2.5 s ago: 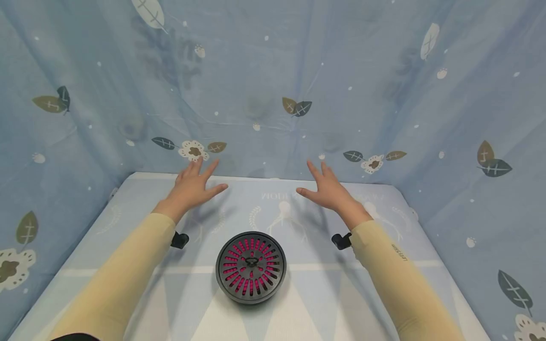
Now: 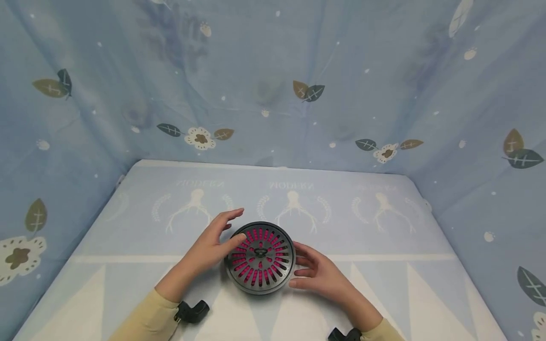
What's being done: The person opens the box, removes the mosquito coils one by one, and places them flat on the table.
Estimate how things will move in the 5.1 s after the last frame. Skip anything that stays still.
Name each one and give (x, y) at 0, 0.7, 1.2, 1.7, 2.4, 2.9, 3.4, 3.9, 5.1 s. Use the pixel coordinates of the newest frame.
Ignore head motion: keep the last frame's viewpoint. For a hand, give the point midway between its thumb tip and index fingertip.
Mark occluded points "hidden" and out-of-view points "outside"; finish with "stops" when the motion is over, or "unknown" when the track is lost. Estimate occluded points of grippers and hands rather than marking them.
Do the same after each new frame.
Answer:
black slotted round lid: (260, 256) (260, 256) (262, 255) (256, 246) (224, 225) (200, 221) (190, 219) (186, 221) (185, 220)
left hand: (241, 224) (262, 247) (263, 252) (254, 242) (220, 221) (195, 215) (185, 214) (182, 214) (196, 211)

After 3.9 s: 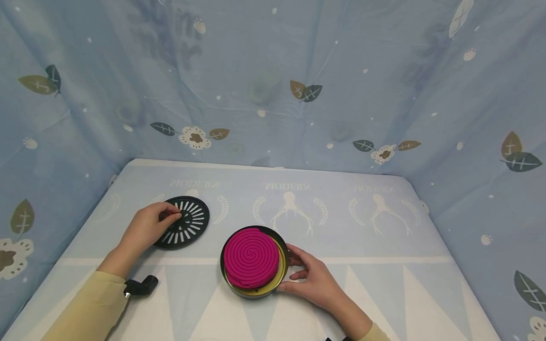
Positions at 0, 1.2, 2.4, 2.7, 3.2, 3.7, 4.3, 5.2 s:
left hand: (176, 216) (190, 213) (222, 256) (225, 261) stops
right hand: (279, 266) (279, 265) (279, 264) (279, 265) (279, 266) (285, 239) (264, 232) (257, 239)

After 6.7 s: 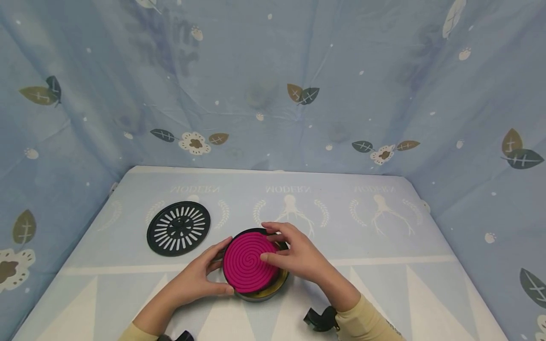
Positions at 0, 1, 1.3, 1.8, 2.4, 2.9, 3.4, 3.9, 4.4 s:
pink spiral mosquito coil: (250, 262) (250, 262) (250, 262) (251, 262) (259, 251) (271, 236) (284, 222) (294, 213) (297, 206)
right hand: (259, 241) (268, 244) (266, 250) (268, 250) (277, 241) (289, 230) (302, 219) (310, 212) (313, 205)

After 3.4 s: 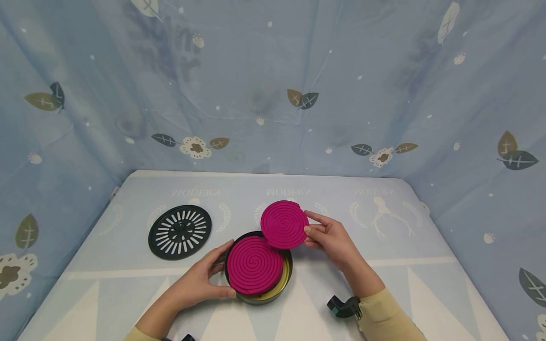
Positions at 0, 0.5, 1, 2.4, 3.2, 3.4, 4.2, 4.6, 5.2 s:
pink spiral mosquito coil: (285, 224) (294, 215) (298, 208) (299, 195) stops
right hand: (302, 222) (311, 215) (313, 208) (313, 194) (313, 193) (312, 193) (316, 194) (316, 194) (314, 199)

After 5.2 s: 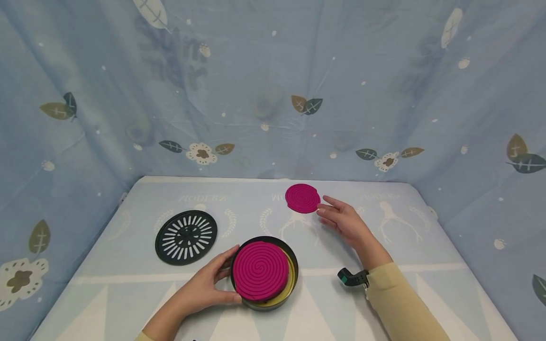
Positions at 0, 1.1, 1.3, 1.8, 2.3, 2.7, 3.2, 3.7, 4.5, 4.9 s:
right hand: (319, 204) (303, 214) (300, 217) (293, 223) (284, 232) (277, 239) stops

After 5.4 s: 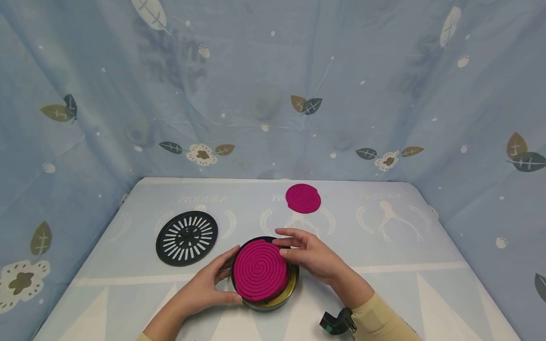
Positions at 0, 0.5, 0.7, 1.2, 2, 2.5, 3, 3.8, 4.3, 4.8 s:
pink spiral mosquito coil: (261, 270) (261, 273) (261, 275) (262, 275) (263, 273) (269, 261) (287, 239) (312, 221) (323, 211) (333, 205)
right hand: (276, 242) (276, 251) (273, 256) (271, 260) (273, 256) (282, 246) (300, 229) (325, 214) (337, 206) (347, 201)

